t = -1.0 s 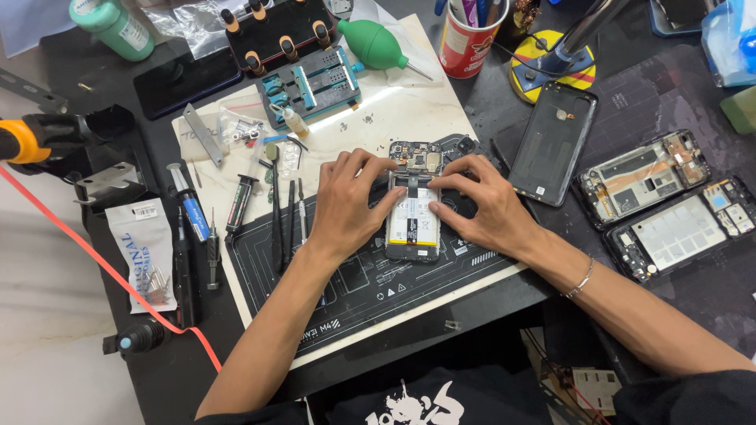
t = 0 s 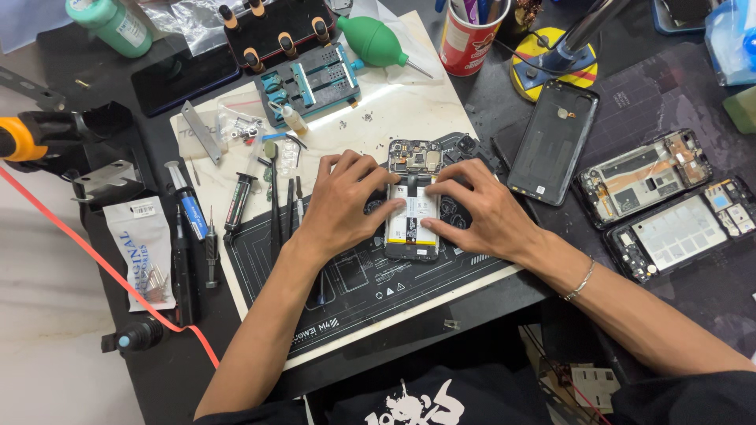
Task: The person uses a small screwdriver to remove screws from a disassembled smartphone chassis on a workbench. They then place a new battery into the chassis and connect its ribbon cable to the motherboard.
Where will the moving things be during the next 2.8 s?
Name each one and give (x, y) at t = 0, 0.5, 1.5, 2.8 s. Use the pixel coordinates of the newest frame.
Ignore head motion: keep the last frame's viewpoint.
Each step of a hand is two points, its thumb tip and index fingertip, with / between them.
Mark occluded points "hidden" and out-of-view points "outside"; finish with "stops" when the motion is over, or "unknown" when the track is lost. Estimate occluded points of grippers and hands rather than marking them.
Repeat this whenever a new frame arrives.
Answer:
left hand: (401, 207)/(395, 183) (384, 204)/(394, 184) (390, 206)/(396, 184) (383, 279)/(387, 238)
right hand: (426, 227)/(430, 194) (432, 228)/(409, 197) (411, 229)/(400, 182) (421, 237)/(413, 192)

